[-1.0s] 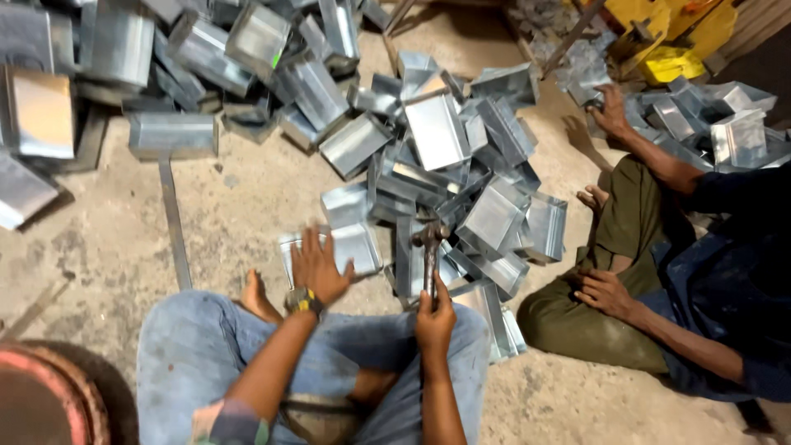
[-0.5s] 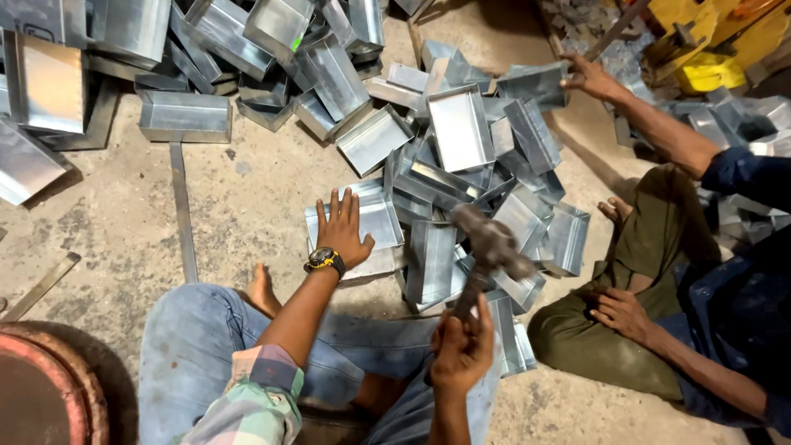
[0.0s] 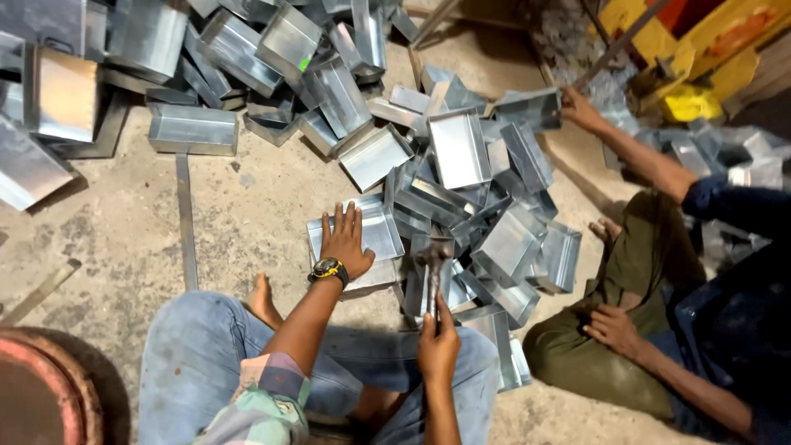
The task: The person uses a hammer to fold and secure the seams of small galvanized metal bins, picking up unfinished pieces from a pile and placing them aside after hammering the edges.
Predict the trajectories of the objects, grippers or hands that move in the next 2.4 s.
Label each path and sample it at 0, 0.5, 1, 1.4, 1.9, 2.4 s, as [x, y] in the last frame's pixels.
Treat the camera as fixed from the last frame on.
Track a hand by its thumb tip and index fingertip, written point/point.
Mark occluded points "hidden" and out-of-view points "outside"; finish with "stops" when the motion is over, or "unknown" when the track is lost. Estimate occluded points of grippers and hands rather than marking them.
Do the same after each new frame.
ball-peen hammer: [434, 274] [421, 244] [455, 255] [523, 285] [460, 262] [495, 299]
small galvanized metal bin: [356, 235] [352, 258] [355, 243] [352, 251] stops
left hand: [368, 246]/[353, 201] [366, 283]/[356, 231] [344, 227]/[351, 218] [352, 257]/[349, 232] [342, 251]/[346, 240] [314, 262]/[295, 235]
right hand: [428, 311]/[440, 288] [417, 290]/[429, 265] [440, 300]/[461, 276] [470, 313]/[507, 293] [434, 319]/[458, 292] [465, 348]/[497, 315]

